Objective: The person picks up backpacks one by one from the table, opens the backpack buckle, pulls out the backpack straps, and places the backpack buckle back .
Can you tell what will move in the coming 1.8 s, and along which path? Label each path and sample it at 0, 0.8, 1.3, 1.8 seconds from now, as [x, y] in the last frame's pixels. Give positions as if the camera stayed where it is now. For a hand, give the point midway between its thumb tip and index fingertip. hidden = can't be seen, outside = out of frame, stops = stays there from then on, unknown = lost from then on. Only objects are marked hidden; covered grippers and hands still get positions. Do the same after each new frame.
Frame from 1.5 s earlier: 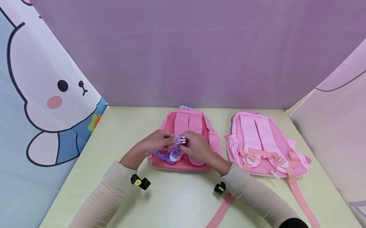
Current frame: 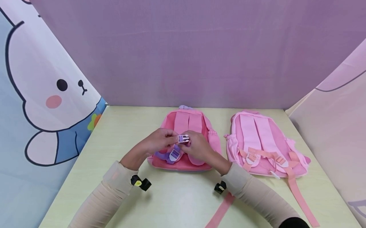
purple backpack strap with white buckle: [182, 139] [181, 145] [178, 150] [179, 149]
left hand: [178, 140] [175, 143] [175, 147] [176, 153]
right hand: [178, 142] [185, 148] [184, 156] [183, 159]

